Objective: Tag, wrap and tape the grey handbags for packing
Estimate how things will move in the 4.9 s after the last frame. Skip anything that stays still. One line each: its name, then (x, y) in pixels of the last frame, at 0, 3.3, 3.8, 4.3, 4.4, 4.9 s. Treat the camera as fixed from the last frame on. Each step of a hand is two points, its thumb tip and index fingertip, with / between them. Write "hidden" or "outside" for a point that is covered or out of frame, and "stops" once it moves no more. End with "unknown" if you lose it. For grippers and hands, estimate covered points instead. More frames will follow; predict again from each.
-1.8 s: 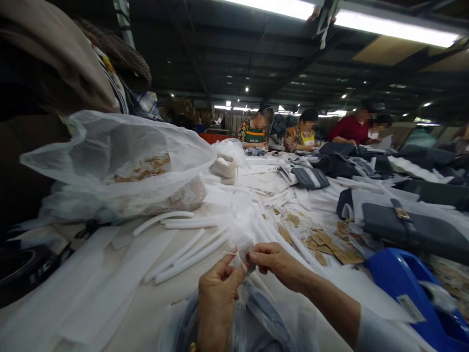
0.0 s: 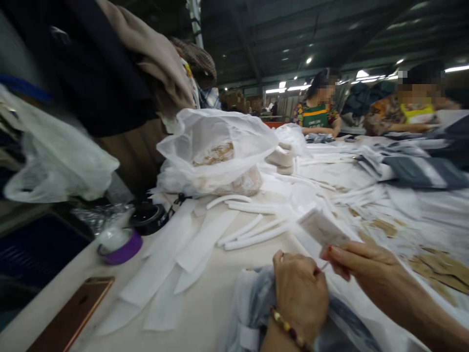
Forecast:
grey handbag: (282, 313) hidden (331, 170) stops

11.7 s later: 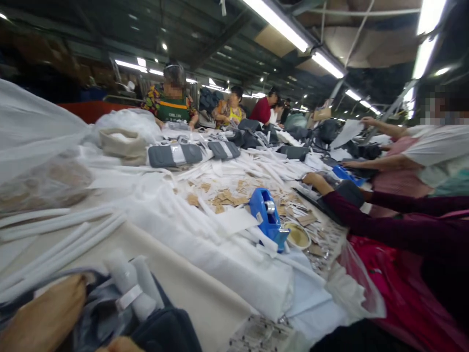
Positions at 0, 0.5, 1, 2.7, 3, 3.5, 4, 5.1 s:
grey handbag: hidden hidden (113, 343) (97, 325) (92, 309) (85, 332) (84, 349) outside
translucent wrapping strip: hidden hidden hidden hidden hidden (71, 264) (81, 271) outside

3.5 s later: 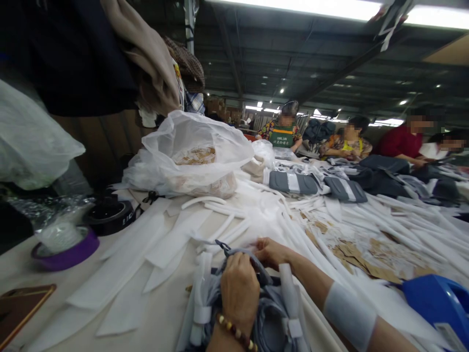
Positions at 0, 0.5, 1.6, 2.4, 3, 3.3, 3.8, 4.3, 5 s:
grey handbag: (249, 313) (251, 329) outside outside outside outside outside outside outside
translucent wrapping strip: (245, 249) (251, 259) outside outside outside outside outside outside outside
left hand: (243, 264)/(253, 266) (249, 267)/(251, 262) (205, 241)/(229, 239) outside outside outside outside outside outside
right hand: (249, 264)/(247, 259) (254, 243)/(255, 242) outside unknown

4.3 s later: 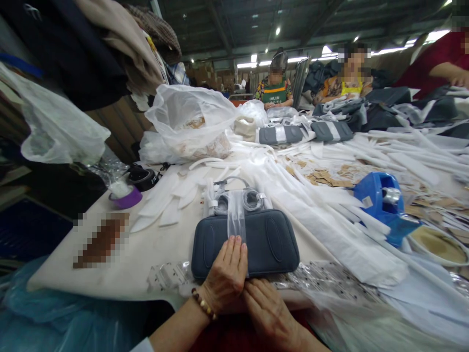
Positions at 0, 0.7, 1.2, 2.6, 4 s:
translucent wrapping strip: (236, 217) (233, 217) (236, 216) (241, 245) (237, 226)
left hand: (239, 268)/(247, 248) (237, 267)/(237, 244) (236, 269)/(236, 247) (239, 256)/(246, 239) (242, 274)/(247, 240)
right hand: (250, 305)/(237, 301) (248, 238)/(234, 233) (246, 241)/(236, 238) (247, 289)/(235, 280) (243, 278)/(239, 282)

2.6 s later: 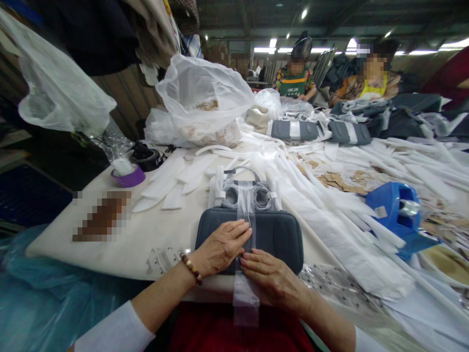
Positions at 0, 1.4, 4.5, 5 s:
translucent wrapping strip: (246, 240) (244, 220) hidden (246, 219)
piece of clear tape: hidden hidden (425, 259) (323, 244)
left hand: (242, 249)/(251, 234) (244, 267)/(252, 234) unknown
right hand: (250, 284)/(237, 273) (252, 276)/(245, 278) (430, 262)/(429, 274) (337, 282)/(343, 305)

